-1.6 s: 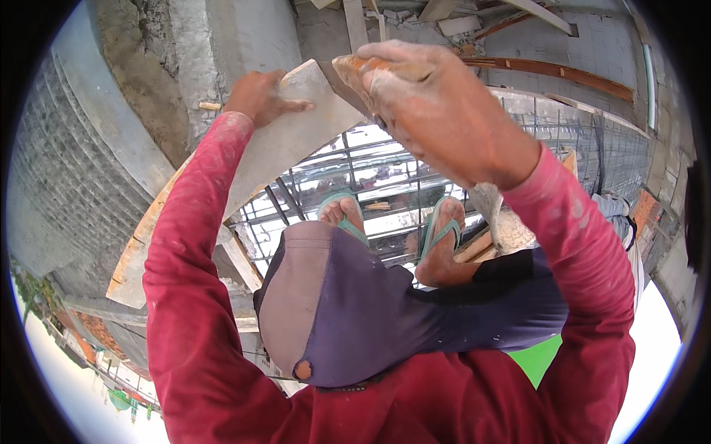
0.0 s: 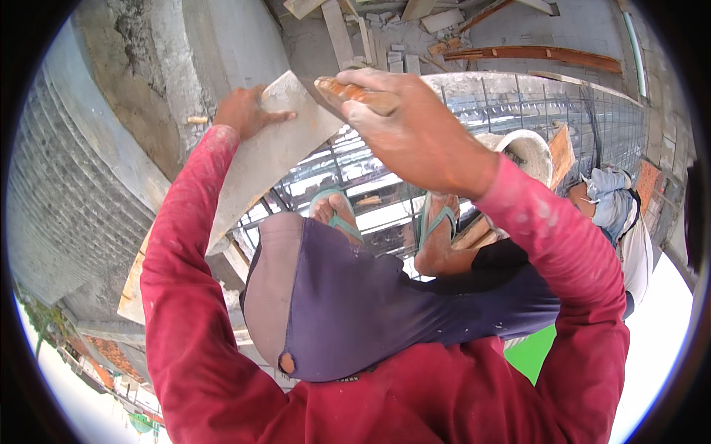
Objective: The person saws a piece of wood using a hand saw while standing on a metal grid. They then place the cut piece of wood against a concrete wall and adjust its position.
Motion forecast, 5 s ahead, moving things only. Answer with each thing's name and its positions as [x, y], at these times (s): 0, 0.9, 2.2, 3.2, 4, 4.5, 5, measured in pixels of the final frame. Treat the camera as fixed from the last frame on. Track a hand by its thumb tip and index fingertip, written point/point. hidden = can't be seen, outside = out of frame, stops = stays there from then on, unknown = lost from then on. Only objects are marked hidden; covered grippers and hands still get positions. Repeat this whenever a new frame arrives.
pale notched wooden plank: [239, 183] [213, 191] [208, 193] [201, 214] [225, 187] [252, 173] [256, 177]
hand saw with wooden handle: [336, 94] [362, 147] [393, 137] [476, 150] [400, 154] [383, 141] [371, 130]
left hand: [294, 120]/[266, 97] [303, 103]/[266, 93] [299, 97]/[269, 90] [303, 94]/[270, 94] [312, 91]/[293, 85] [334, 86]/[310, 85] [338, 85]/[308, 89]
right hand: [359, 118]/[345, 89] [399, 210]/[392, 168] [443, 168]/[413, 120] [512, 254]/[521, 195] [433, 184]/[426, 151] [405, 176]/[401, 146] [376, 168]/[386, 134]

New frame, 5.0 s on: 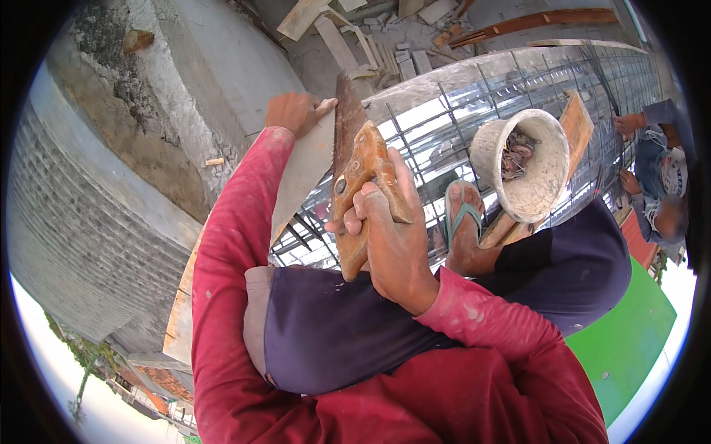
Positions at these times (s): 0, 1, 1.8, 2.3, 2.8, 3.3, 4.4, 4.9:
pale notched wooden plank: [278, 205] [220, 159] hidden hidden [356, 183] [382, 194] [365, 171] [362, 176]
hand saw with wooden handle: [358, 150] [301, 89] hidden hidden hidden [409, 86] [378, 78] [407, 52]
left hand: [335, 104]/[310, 113] outside/[238, 9] unknown
right hand: [365, 188]/[376, 149] [310, 100]/[318, 66] unknown

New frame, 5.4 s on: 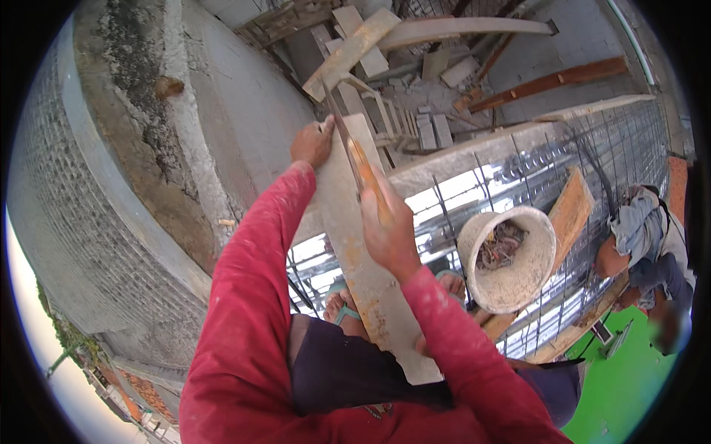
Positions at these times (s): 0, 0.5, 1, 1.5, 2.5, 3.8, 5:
pale notched wooden plank: [358, 250] [359, 245] [369, 250] [371, 242] [370, 250] [373, 244] [363, 112]
hand saw with wooden handle: [353, 150] [366, 181] [351, 145] [340, 121] [353, 145] [600, 213] [593, 227]
left hand: [329, 118]/[319, 134] [333, 121]/[324, 139] [336, 119]/[327, 138] [339, 118]/[331, 135] [331, 111]/[323, 125] [340, 204]/[340, 211] outside/[300, 19]
right hand: [372, 200]/[375, 175] [390, 222]/[386, 190] [385, 171]/[376, 153] [383, 127]/[373, 114] [380, 116]/[374, 105] [580, 253]/[586, 236] [450, 237]/[447, 194]

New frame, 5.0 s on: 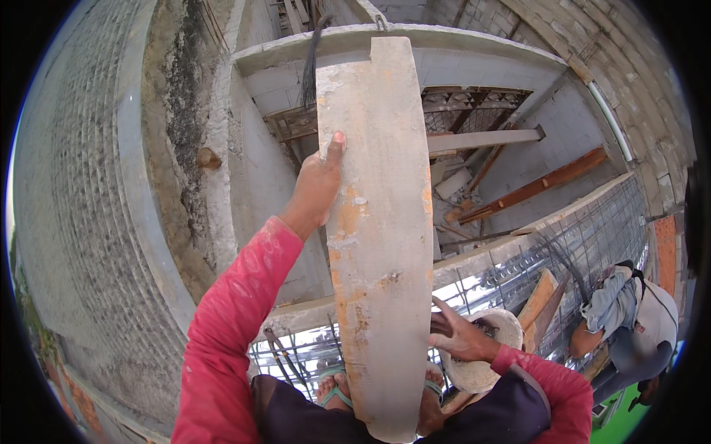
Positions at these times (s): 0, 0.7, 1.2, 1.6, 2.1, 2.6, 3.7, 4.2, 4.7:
pale notched wooden plank: [380, 239] [206, 193] [310, 175] [398, 247] [377, 271] [403, 267] [375, 281] [376, 281] [370, 282]
right hand: [433, 330]/[433, 299] [177, 132]/[206, 96] [371, 181]/[371, 161] [420, 238]/[416, 231] [418, 255]/[413, 251] [412, 265]/[403, 262] [421, 272]/[413, 262] [421, 270]/[413, 260] [426, 267]/[415, 260]

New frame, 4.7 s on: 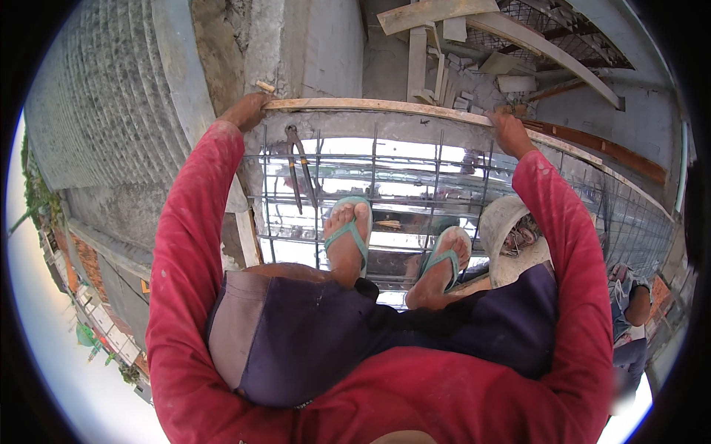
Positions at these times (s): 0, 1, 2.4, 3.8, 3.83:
pale notched wooden plank: [433, 111] [455, 113] [434, 108] [456, 115] [454, 114]
left hand: [263, 113]/[274, 100] [262, 106]/[270, 98] [261, 111]/[267, 91] [262, 119]/[258, 98] [259, 122]/[255, 102]

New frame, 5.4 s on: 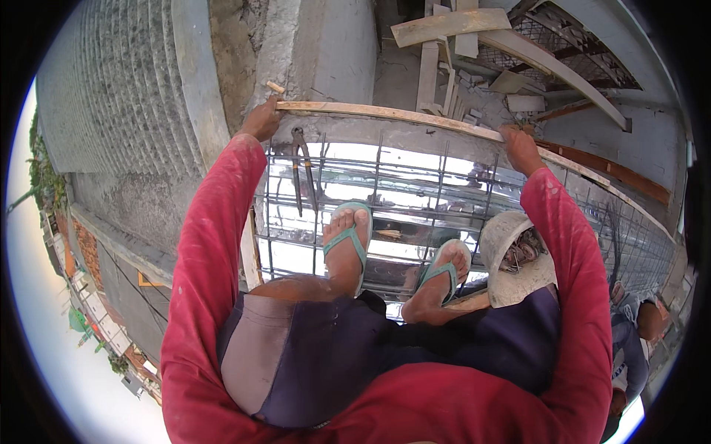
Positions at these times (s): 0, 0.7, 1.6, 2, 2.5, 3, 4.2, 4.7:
pale notched wooden plank: [450, 123] [449, 120] [449, 120] [455, 124] [477, 129] [472, 128] stops

